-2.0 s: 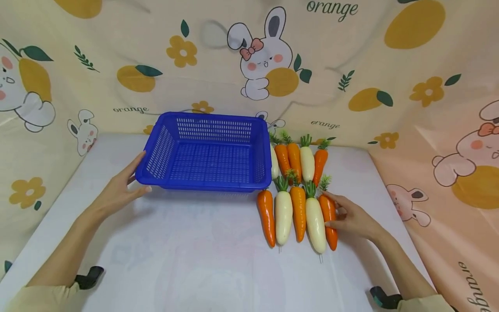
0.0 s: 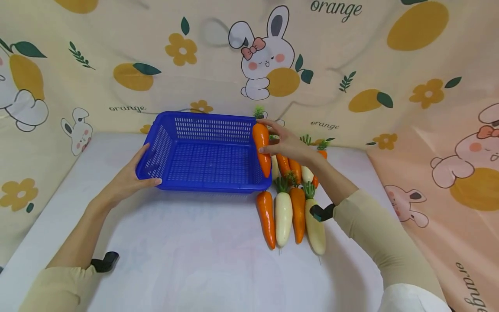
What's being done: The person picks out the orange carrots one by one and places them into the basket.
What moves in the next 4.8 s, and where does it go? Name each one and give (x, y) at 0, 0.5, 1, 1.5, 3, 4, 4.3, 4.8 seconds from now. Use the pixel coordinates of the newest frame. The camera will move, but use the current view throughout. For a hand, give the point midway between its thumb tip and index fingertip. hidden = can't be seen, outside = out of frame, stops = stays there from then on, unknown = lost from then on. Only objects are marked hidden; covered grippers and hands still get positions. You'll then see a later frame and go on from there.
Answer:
orange carrot: (262, 147) (226, 143) (196, 148) (180, 159) (176, 161) stops
orange carrot: (322, 156) (322, 156) (322, 156) (322, 156) (322, 156) (322, 156) (322, 156) (317, 167)
right hand: (263, 135) (226, 131) (197, 137) (181, 149) (238, 139) (312, 143) (325, 148) (322, 157)

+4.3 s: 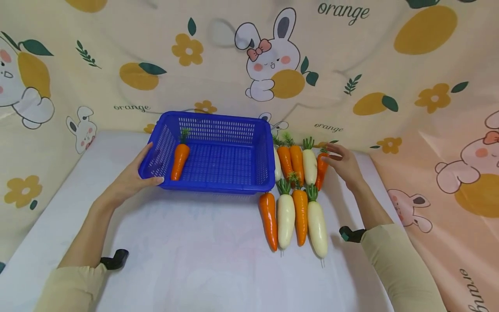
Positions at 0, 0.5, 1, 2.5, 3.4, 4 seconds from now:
orange carrot: (321, 170) (321, 169) (322, 169) (257, 143) (204, 157) (195, 162)
right hand: (328, 151) (325, 159) (323, 159) (258, 130) (204, 146) (196, 153)

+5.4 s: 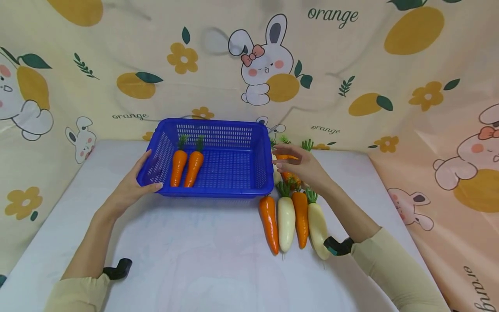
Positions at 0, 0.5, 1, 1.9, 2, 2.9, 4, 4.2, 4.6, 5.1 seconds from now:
light orange carrot: (301, 218) (301, 218) (301, 218) (303, 216) (303, 216) (290, 181) (225, 159) (215, 163) (204, 169) (203, 168)
white radish: (317, 230) (317, 230) (317, 230) (339, 219) (340, 219) (332, 216) stops
right hand: (279, 155) (300, 176) (309, 199) (304, 200) (304, 199) (294, 166) (227, 147) (218, 153) (207, 161) (212, 158)

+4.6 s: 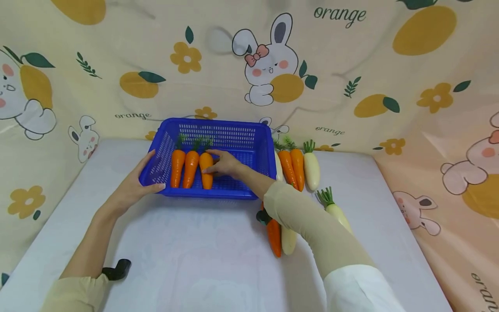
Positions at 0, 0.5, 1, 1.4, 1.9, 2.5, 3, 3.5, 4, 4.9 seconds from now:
light orange carrot: (298, 166) (298, 166) (298, 166) (298, 166) (298, 166) (299, 167) (297, 165) (301, 158) (289, 148) (235, 159)
white radish: (312, 171) (312, 171) (312, 171) (312, 171) (312, 171) (320, 162) (324, 166) (323, 173) stops
right hand: (210, 162) (215, 159) (242, 145) (276, 140) (300, 149) (300, 157) (300, 155) (303, 148) (291, 136) (236, 148)

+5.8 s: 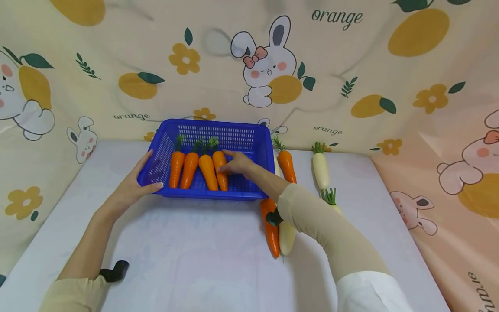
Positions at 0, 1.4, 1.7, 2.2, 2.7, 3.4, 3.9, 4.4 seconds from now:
orange carrot: (287, 166) (287, 166) (287, 166) (287, 169) (286, 169) (289, 159) (269, 151) (238, 157)
right hand: (225, 160) (289, 141) (294, 149) (289, 159) (287, 159) (292, 147) (272, 139) (241, 146)

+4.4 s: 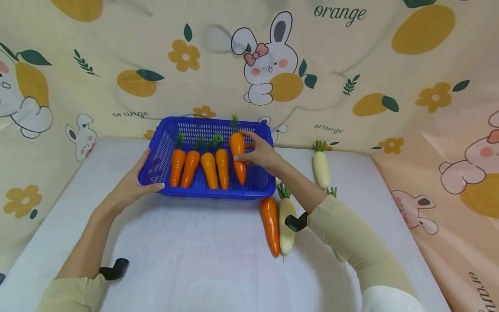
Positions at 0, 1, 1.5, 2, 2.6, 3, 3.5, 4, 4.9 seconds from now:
orange carrot: (239, 156) (232, 166) stops
orange carrot: (270, 224) (270, 224) (270, 224) (270, 224) (270, 224) (271, 224) (272, 223) (271, 223) (289, 177)
white radish: (287, 226) (287, 226) (287, 226) (287, 226) (287, 226) (289, 232) (312, 223) (308, 226) (308, 226)
right hand: (241, 144) (240, 158) (241, 151) (262, 168) (281, 196) (276, 207) (275, 205) (271, 207) (290, 161)

